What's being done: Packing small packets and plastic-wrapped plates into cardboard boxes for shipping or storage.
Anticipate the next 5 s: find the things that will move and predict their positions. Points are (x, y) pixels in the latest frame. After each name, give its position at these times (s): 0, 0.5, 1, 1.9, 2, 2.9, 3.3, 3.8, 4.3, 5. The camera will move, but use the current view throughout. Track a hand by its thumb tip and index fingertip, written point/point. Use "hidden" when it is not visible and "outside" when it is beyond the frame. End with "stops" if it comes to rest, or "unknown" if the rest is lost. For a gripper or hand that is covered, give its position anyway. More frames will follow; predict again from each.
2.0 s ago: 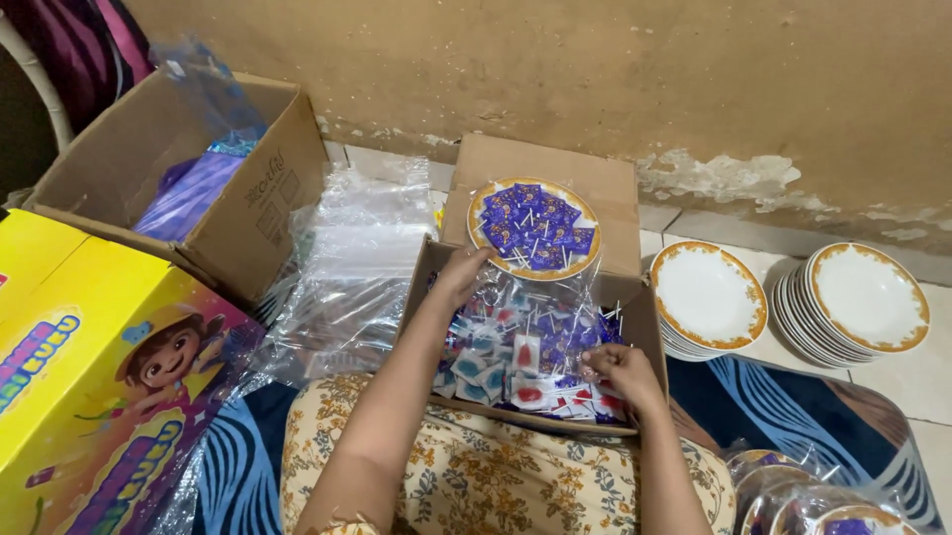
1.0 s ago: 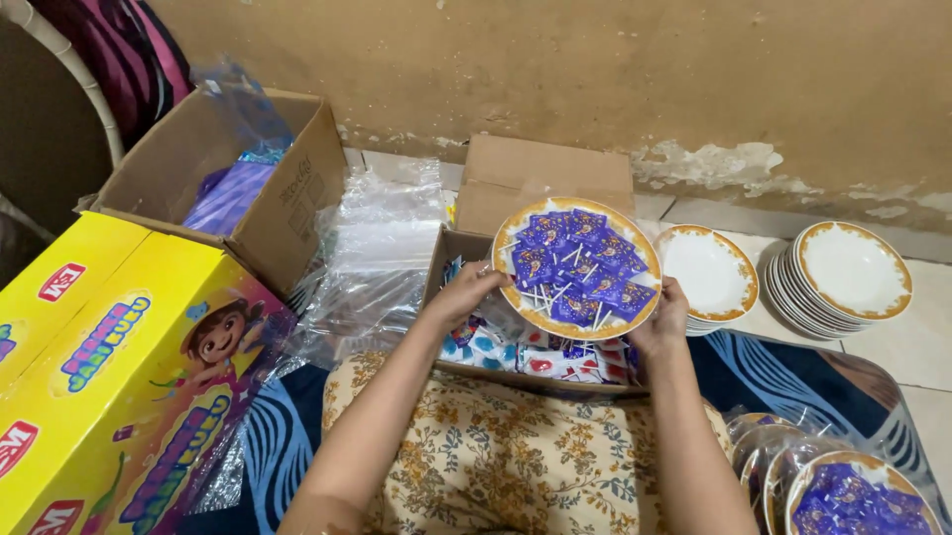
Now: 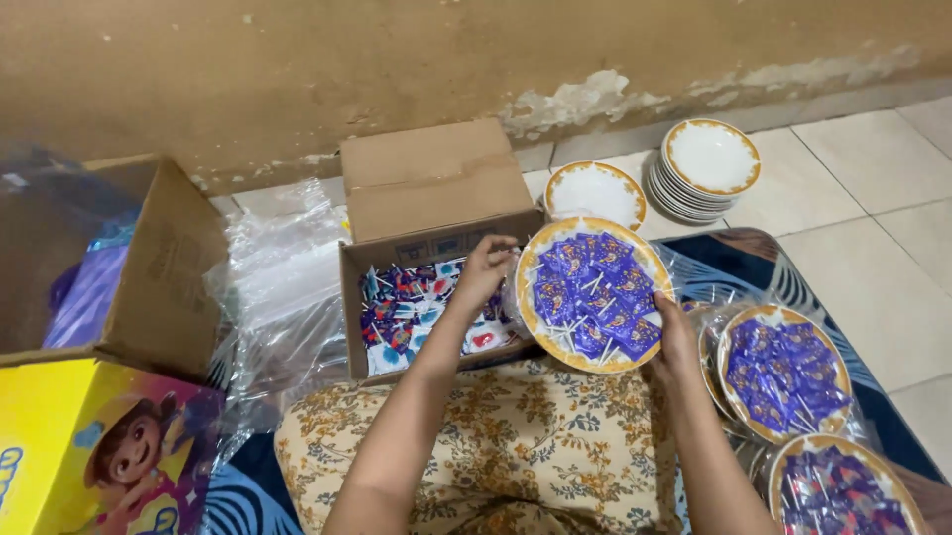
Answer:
plastic-wrapped plate of purple lollipops: (592, 294) (745, 349) (828, 448) (881, 498) (892, 519) hidden hidden hidden hidden hidden
empty white plate with orange rim: (595, 196) (595, 196) (595, 196) (595, 196) (595, 196) (612, 281) (611, 277) (586, 240) (513, 231) (497, 200)
left hand: (516, 263)/(512, 240) (687, 312)/(675, 294) (745, 409)/(770, 379) (795, 358)/(793, 334) (770, 327)/(770, 303) (590, 264)/(563, 260) (589, 265)/(573, 264) (534, 253)/(535, 226) (474, 253)/(468, 237) (401, 316)/(380, 281)
right hand: (663, 297)/(658, 304) (842, 377)/(814, 386) (907, 502)/(917, 499) outside (949, 508)/outside (625, 314)/(659, 321) (630, 315)/(655, 320) (613, 279)/(640, 279) (531, 272)/(571, 256) (516, 294)/(527, 280)

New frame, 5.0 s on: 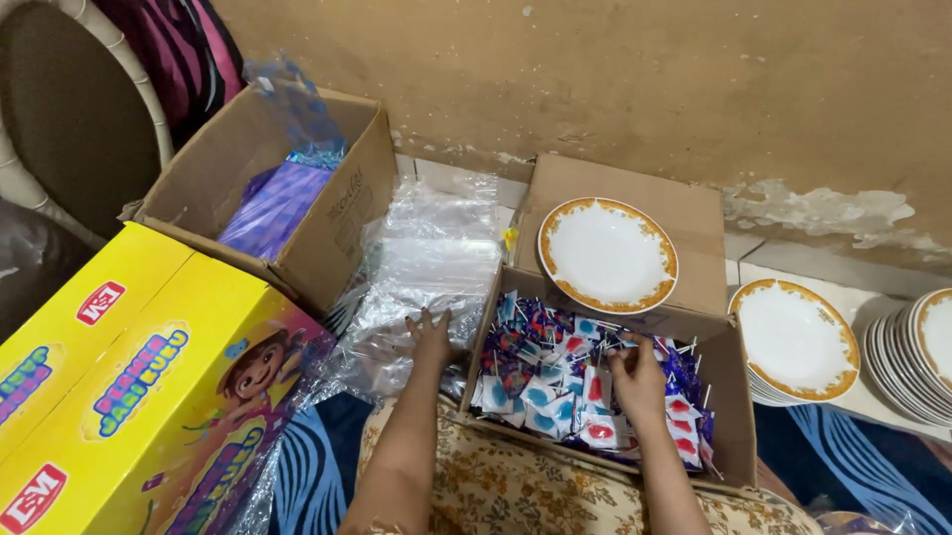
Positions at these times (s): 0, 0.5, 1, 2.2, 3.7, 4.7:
empty white plate with orange rim: (607, 254) (607, 254) (607, 254) (529, 227) (577, 296) (588, 290)
clear plastic bag: (436, 275) (426, 267) (469, 243) (474, 214) (551, 226) (559, 204)
left hand: (470, 352)/(451, 309) (420, 288)/(424, 279) (469, 267)/(475, 269) (487, 273)/(478, 266) (519, 267)/(501, 257) (534, 260)/(517, 260)
right hand: (608, 356)/(621, 340) (596, 354)/(594, 344) (626, 280)/(593, 280) (568, 260)/(572, 263) (647, 302)/(645, 295) (653, 309)/(649, 301)

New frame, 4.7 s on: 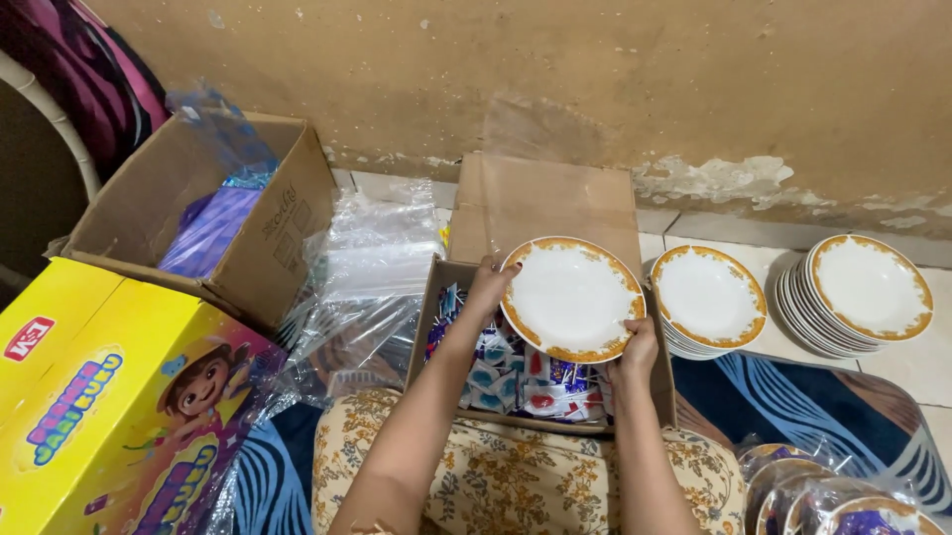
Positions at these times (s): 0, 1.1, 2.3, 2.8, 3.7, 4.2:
empty white plate with orange rim: (571, 299) (551, 260) (545, 253) (545, 253) (539, 257) (544, 247)
clear plastic bag: (553, 215) (548, 231) (541, 233) (538, 231) (535, 235) (543, 240)
left hand: (523, 265)/(509, 264) (502, 277)/(503, 278) (490, 293)/(501, 287) (504, 302)/(510, 306) (492, 296)/(496, 301) (494, 302)/(493, 306)
right hand: (632, 323)/(631, 315) (563, 308)/(561, 299) (538, 325)/(536, 328) (565, 303)/(560, 301) (587, 286)/(581, 298) (584, 288)/(581, 296)

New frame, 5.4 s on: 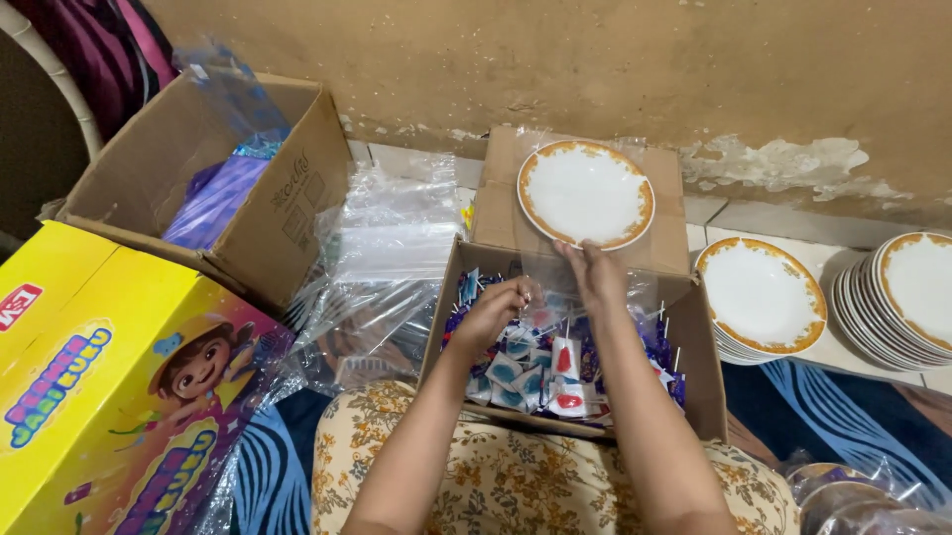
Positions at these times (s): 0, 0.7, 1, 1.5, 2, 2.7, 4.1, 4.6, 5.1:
empty white plate with orange rim: (585, 195) (596, 207) (596, 207) (596, 207) (596, 207) (596, 207) (592, 223) (585, 226) (580, 226)
left hand: (524, 302)/(526, 300) (518, 290)/(518, 282) (509, 291)/(514, 284) (532, 309)/(540, 310) (515, 244)/(517, 257) (516, 282)/(513, 269) (501, 257)/(518, 261) (497, 250)/(514, 270) (547, 294)/(515, 262)
right hand: (587, 245)/(592, 241) (585, 316)/(613, 274) (669, 300)/(675, 292) (671, 302)/(670, 291) (648, 302)/(650, 317) (649, 310)/(662, 281) (629, 292)/(646, 312) (651, 287)/(653, 296) (615, 296)/(638, 281)

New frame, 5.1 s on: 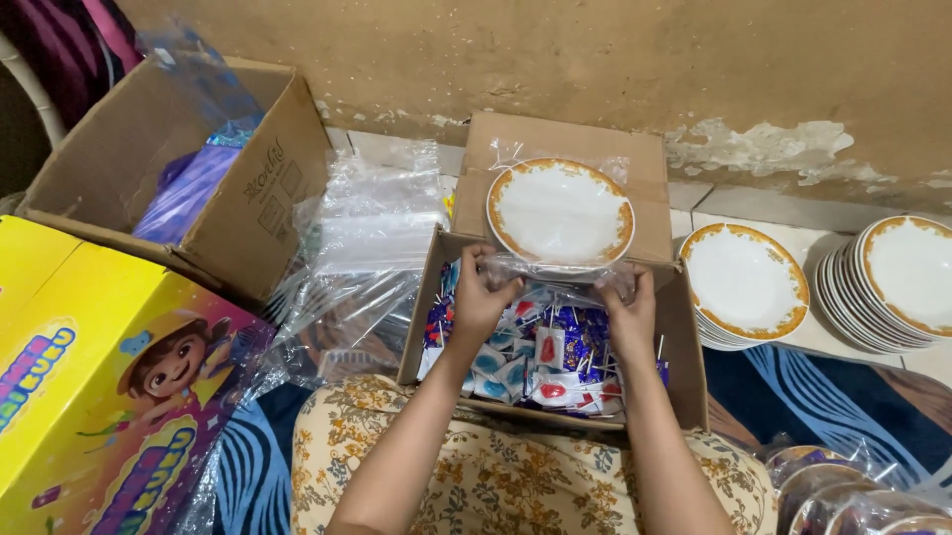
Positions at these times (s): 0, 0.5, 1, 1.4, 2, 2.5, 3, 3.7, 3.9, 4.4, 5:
left hand: (524, 285)/(492, 253) (486, 266)/(473, 258) (493, 286)/(499, 270) (478, 244)/(485, 250) (481, 245)/(488, 261) (475, 276)/(479, 243) (492, 278)/(478, 246) (485, 270)/(507, 264) (483, 271)/(505, 271) (486, 270)/(496, 280) (499, 280)/(504, 271)
right hand: (593, 286)/(617, 271) (644, 282)/(661, 272) (645, 272)/(639, 269) (607, 272)/(614, 284) (619, 274)/(621, 273) (625, 280)/(628, 258) (642, 275)/(652, 280) (528, 276)/(532, 262) (526, 251)/(542, 230) (526, 215)/(558, 198) (525, 223)/(537, 209)

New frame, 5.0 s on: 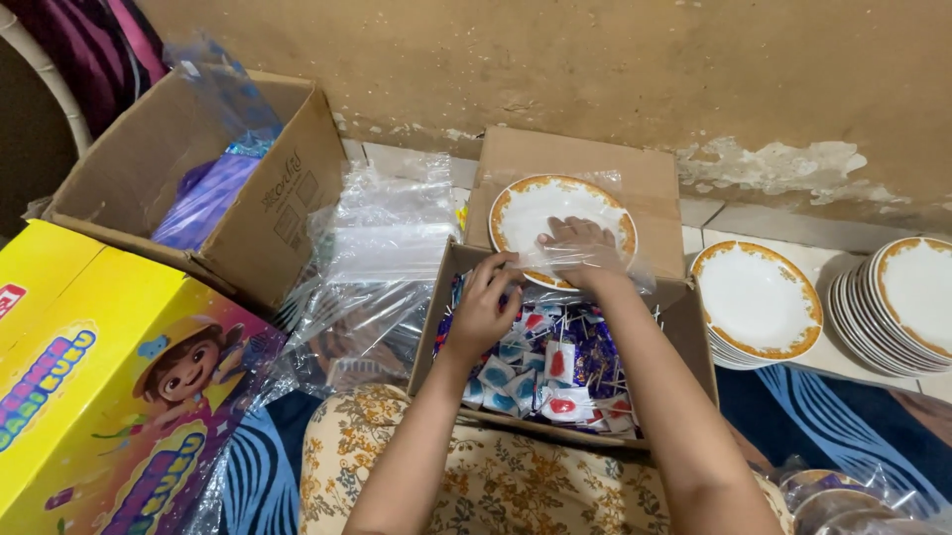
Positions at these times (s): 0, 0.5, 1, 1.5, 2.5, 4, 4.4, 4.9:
blue lollipop in white packet: hidden hidden hidden hidden hidden (519, 327) (527, 346) (512, 327)
left hand: (517, 291)/(523, 282) (516, 289)/(521, 277) (517, 289)/(520, 279) (518, 298)/(525, 276) (498, 318)/(494, 312) (522, 337)/(520, 327) (520, 355)/(519, 342) (508, 325)/(507, 318)
right hand: (542, 235)/(554, 221) (549, 268)/(554, 260) (555, 297)/(557, 279) (630, 313)/(628, 309) (616, 353)/(613, 336) (573, 334)/(573, 303) (575, 342)/(573, 338) (625, 311)/(632, 328)

